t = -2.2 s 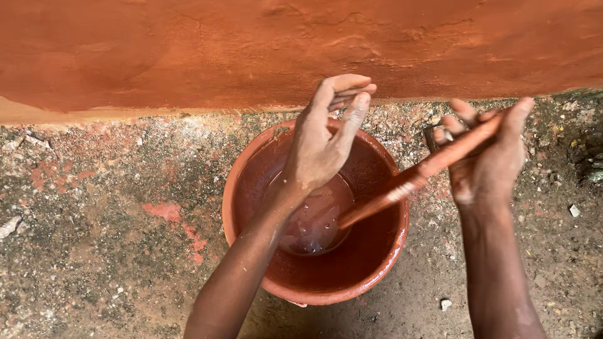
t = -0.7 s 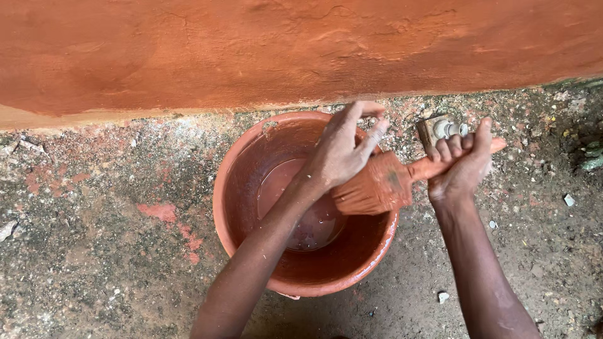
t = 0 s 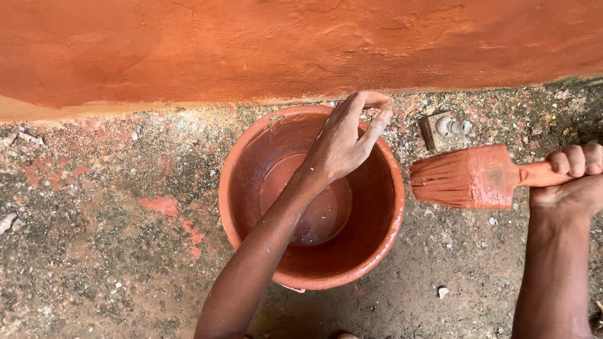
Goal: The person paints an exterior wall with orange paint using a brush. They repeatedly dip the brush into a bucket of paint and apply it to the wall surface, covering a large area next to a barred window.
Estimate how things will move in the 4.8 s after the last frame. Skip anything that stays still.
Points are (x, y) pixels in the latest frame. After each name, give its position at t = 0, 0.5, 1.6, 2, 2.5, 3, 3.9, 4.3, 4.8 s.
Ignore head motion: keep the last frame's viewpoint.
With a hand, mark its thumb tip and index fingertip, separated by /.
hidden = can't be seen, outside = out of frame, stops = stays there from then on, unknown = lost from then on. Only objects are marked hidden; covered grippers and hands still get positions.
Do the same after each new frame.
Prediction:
wide orange-stained paintbrush: (511, 175) (424, 177) outside hidden hidden hidden hidden hidden hidden
left hand: (387, 116)/(381, 99) (387, 119)/(381, 102) outside unknown
right hand: outside/(596, 172) (517, 126)/(491, 160) outside/(600, 2) unknown

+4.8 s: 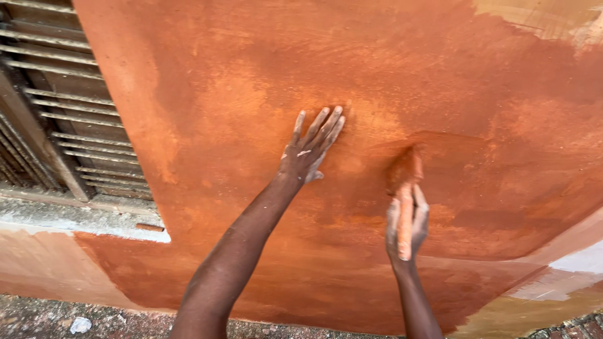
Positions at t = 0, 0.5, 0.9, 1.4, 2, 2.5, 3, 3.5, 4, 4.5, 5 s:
wide orange-stained paintbrush: (406, 191) (383, 178) (430, 184) (339, 166) (379, 161) (312, 173) (331, 174) (283, 177) (295, 158) (295, 145) (259, 187)
left hand: (319, 180)/(341, 119) (272, 155)/(290, 102) (269, 147)/(274, 90) (273, 147)/(273, 92) (255, 128)/(252, 121) (226, 126)/(230, 109) (201, 145)/(195, 120) (200, 143)/(197, 120) (205, 150)/(203, 128) (206, 160)/(203, 137) (176, 143)/(175, 120)
right hand: (396, 201)/(416, 187) (379, 186)/(382, 176) (415, 184)/(435, 176) (343, 177)/(353, 159) (364, 172)/(379, 156) (324, 180)/(320, 183) (323, 188)/(332, 173) (292, 193)/(293, 178) (299, 182)/(300, 160) (328, 158)/(302, 142) (276, 210)/(260, 185)

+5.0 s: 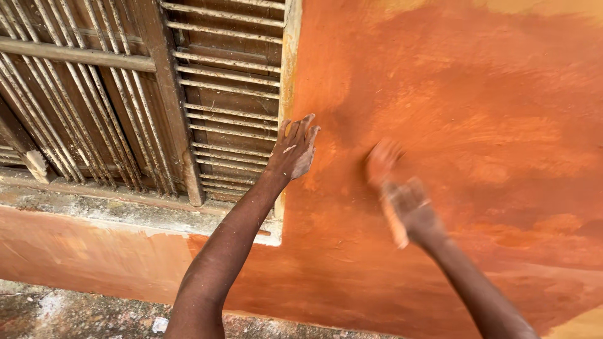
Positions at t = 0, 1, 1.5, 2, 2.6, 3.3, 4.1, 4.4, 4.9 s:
wide orange-stained paintbrush: (386, 190) (366, 191) (380, 119) (339, 203) (369, 98) (348, 124) (335, 182) (372, 122) (329, 212)
left hand: (311, 149)/(314, 126) (310, 159)/(320, 133) (308, 153)/(310, 125) (308, 145)/(302, 118) (303, 141)/(294, 123) (292, 148)/(285, 135) (287, 150)/(283, 138) (291, 170)/(289, 159) (285, 182)/(284, 173)
right hand: (404, 213)/(390, 189) (388, 211)/(368, 188) (419, 128)/(379, 114) (357, 227)/(338, 203) (390, 115)/(365, 91) (379, 122)/(359, 105) (362, 178)/(341, 164) (392, 144)/(371, 120) (349, 212)/(328, 196)

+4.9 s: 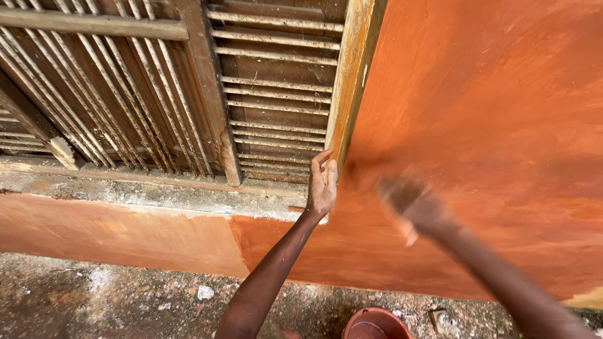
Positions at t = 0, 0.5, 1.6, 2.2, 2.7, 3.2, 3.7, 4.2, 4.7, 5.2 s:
wide orange-stained paintbrush: (384, 194) (388, 180) (447, 216) (523, 232) outside (479, 230) (491, 213) (509, 210) (401, 212) (370, 213)
left hand: (333, 164)/(328, 152) (359, 203)/(358, 193) (437, 234)/(435, 213) (443, 216)/(435, 209) (462, 205)/(481, 191) (469, 184)/(493, 165) (423, 185)/(444, 160) (366, 175)/(387, 151) (335, 165)/(352, 142) (342, 164)/(363, 141)
right hand: (407, 194)/(383, 176) (410, 198)/(394, 177) (453, 226)/(449, 214) (512, 237)/(531, 228) (594, 224)/outside (487, 248)/(484, 220) (485, 228)/(494, 208) (493, 219)/(512, 204) (408, 228)/(408, 202) (366, 231)/(376, 205)

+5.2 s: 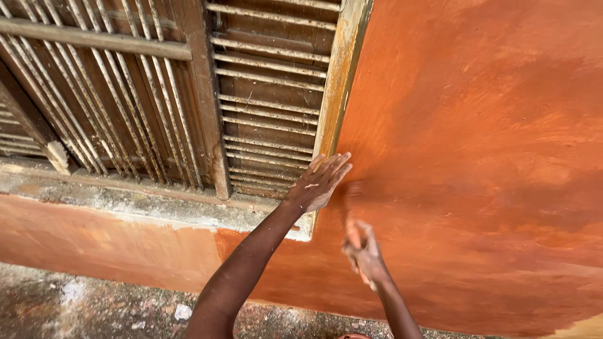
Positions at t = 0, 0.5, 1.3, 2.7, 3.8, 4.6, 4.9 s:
wide orange-stained paintbrush: (352, 230) (479, 170) (392, 188) (357, 207) (369, 185) (392, 141) (457, 113)
left hand: (328, 182)/(348, 161) (319, 173)/(339, 150) (347, 146)/(369, 123) (330, 150)/(349, 127) (344, 111)/(364, 84) (352, 65)/(360, 40) (359, 78)/(372, 54)
right hand: (348, 246)/(358, 222) (456, 190)/(484, 168) (389, 211)/(402, 182) (359, 227)/(366, 198) (374, 193)/(376, 169) (396, 169)/(403, 129) (452, 129)/(453, 104)

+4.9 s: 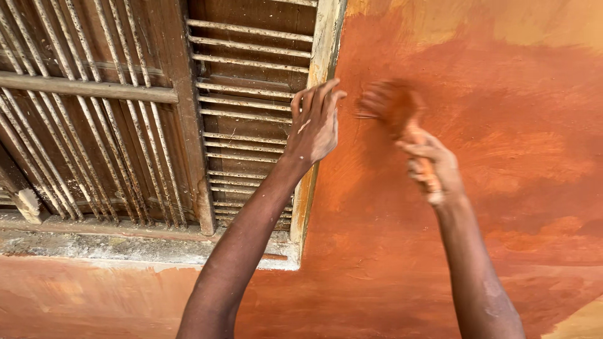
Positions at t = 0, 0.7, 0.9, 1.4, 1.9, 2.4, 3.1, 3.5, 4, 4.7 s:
wide orange-stained paintbrush: (414, 137) (399, 190) (491, 169) (505, 197) (486, 219) (474, 225) (475, 217) (523, 213) (483, 206) (476, 204)
left hand: (331, 113)/(339, 93) (365, 146)/(379, 129) (372, 145)/(386, 129) (421, 171)/(432, 156) (420, 202)/(434, 180) (447, 203)/(446, 181) (505, 234)/(465, 215) (560, 244)/(521, 210) (517, 270)/(490, 204) (469, 226)/(485, 201)
right hand: (411, 150)/(410, 130) (410, 207)/(408, 181) (493, 172)/(487, 165) (518, 212)/(508, 188) (499, 236)/(491, 209) (480, 241)/(478, 218) (479, 230)/(471, 213) (524, 223)/(516, 213) (485, 221)/(477, 206) (501, 211)/(476, 207)

